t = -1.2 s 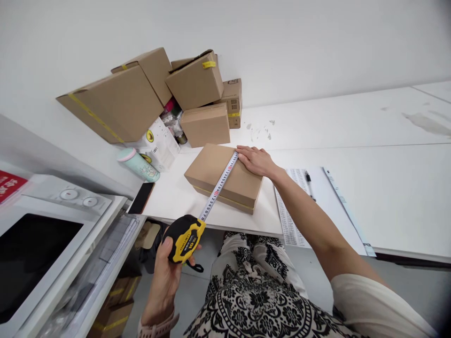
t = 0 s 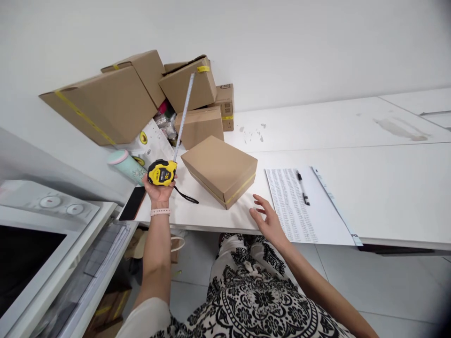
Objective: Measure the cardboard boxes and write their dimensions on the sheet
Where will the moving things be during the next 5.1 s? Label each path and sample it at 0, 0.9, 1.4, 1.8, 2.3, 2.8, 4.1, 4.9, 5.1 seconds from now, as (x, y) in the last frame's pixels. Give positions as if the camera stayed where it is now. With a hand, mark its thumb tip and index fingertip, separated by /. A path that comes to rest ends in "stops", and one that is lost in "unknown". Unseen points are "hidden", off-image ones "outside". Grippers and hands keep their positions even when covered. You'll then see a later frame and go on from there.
yellow and black tape measure: (162, 173) (181, 169) (171, 178) (189, 189) (198, 178) (204, 176) (190, 263) (190, 253) (189, 252)
cardboard box with yellow tape stripe: (220, 170) (227, 169) (246, 156) (252, 174) (256, 170) (258, 167) (221, 168) (217, 170) (217, 170)
left hand: (144, 170)/(163, 163) (169, 164)/(184, 161) (144, 166)/(170, 162) (172, 180)/(196, 174) (184, 166)/(201, 164) (196, 163)/(209, 165) (174, 257)/(188, 228) (174, 243)/(193, 221) (173, 242)/(192, 222)
right hand: (253, 209)/(253, 195) (248, 203)/(256, 183) (289, 164)/(286, 153) (282, 156)/(285, 154) (225, 183)/(220, 169) (239, 177)/(232, 169) (245, 167)/(249, 162) (233, 144)/(228, 150) (233, 145)/(228, 147)

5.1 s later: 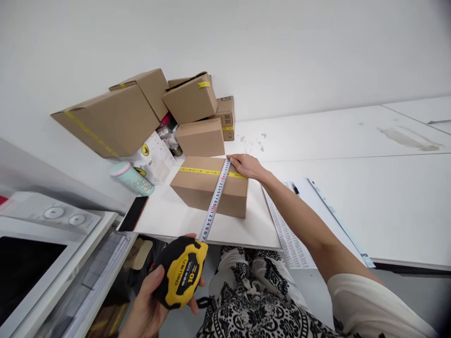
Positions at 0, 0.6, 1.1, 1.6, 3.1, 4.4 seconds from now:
yellow and black tape measure: (180, 273) (183, 276) (161, 227) (160, 201) (193, 173) (193, 173)
black and white pen: (296, 190) (296, 190) (296, 190) (296, 190) (340, 184) (330, 178)
left hand: (163, 263)/(185, 239) (165, 269)/(188, 243) (144, 245)/(157, 206) (144, 202)/(163, 189) (314, 228)/(312, 209) (318, 230)/(309, 208)
right hand: (230, 158)/(226, 159) (230, 157)/(225, 162) (255, 209)/(249, 190) (238, 223)/(250, 192) (316, 177)/(312, 186) (303, 189)/(311, 194)

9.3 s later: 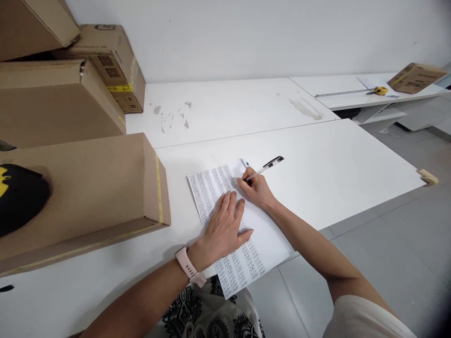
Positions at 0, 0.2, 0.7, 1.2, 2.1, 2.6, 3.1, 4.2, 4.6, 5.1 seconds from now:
yellow and black tape measure: (17, 197) (17, 197) (17, 197) (17, 197) (17, 197) (18, 195) (48, 179) outside (58, 295) outside
black and white pen: (263, 169) (262, 169) (263, 168) (261, 168) (268, 206) (233, 284) (233, 284) (233, 284) (233, 284) hidden
left hand: (253, 230)/(242, 200) (253, 229)/(242, 201) (254, 230)/(242, 201) (253, 229)/(242, 201) (249, 224)/(243, 201) outside outside unknown
right hand: (237, 180)/(245, 183) (238, 180)/(245, 183) (238, 180)/(245, 183) (238, 179)/(245, 182) (248, 178)/(233, 174) (247, 175)/(237, 170) (206, 209)/(197, 194) (231, 252)/(218, 227) unknown

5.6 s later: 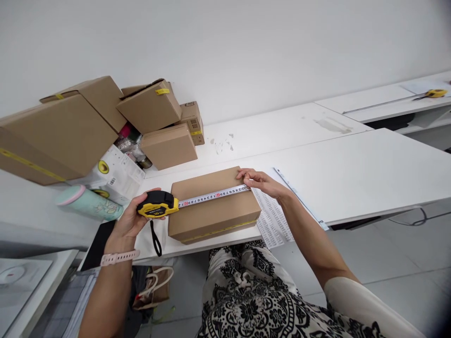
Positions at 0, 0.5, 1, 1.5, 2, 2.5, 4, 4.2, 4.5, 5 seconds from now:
yellow and black tape measure: (157, 205) (157, 204) (148, 208) (147, 209) (147, 209) (147, 209) (136, 242) (178, 292) (241, 305) (250, 297)
left hand: (149, 194)/(159, 191) (150, 194)/(161, 191) (137, 198)/(149, 194) (134, 200)/(148, 196) (135, 200)/(148, 196) (134, 200)/(149, 196) (113, 246)/(143, 217) (151, 325)/(186, 247) outside/(244, 254) (245, 330)/(246, 250)
right hand: (246, 181)/(251, 188) (246, 181)/(247, 184) (244, 183)/(245, 182) (244, 184)/(244, 183) (244, 184)/(244, 182) (244, 183)/(243, 182) (256, 159)/(253, 161) (243, 151)/(242, 152) (213, 166)/(215, 167) (210, 173)/(213, 171)

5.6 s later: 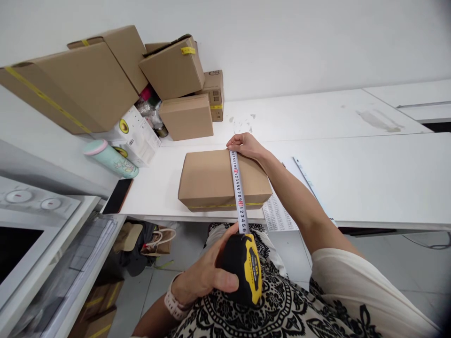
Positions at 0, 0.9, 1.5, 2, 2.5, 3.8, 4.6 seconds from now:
yellow and black tape measure: (242, 269) (169, 241) (164, 197) (217, 231) (222, 231) (225, 236) (231, 230)
cardboard box with yellow tape stripe: (223, 180) (223, 180) (225, 167) (223, 161) stops
left hand: (236, 287)/(247, 225) (162, 229)/(172, 209) (147, 210)/(159, 174) (200, 238)/(225, 197) (208, 231)/(228, 201) (216, 246)/(236, 204) (230, 252)/(229, 191)
right hand: (226, 150)/(228, 149) (280, 173)/(275, 167) (258, 160)/(267, 139) (250, 130)/(244, 123) (227, 131)/(227, 138) (228, 131)/(228, 134) (268, 160)/(263, 153)

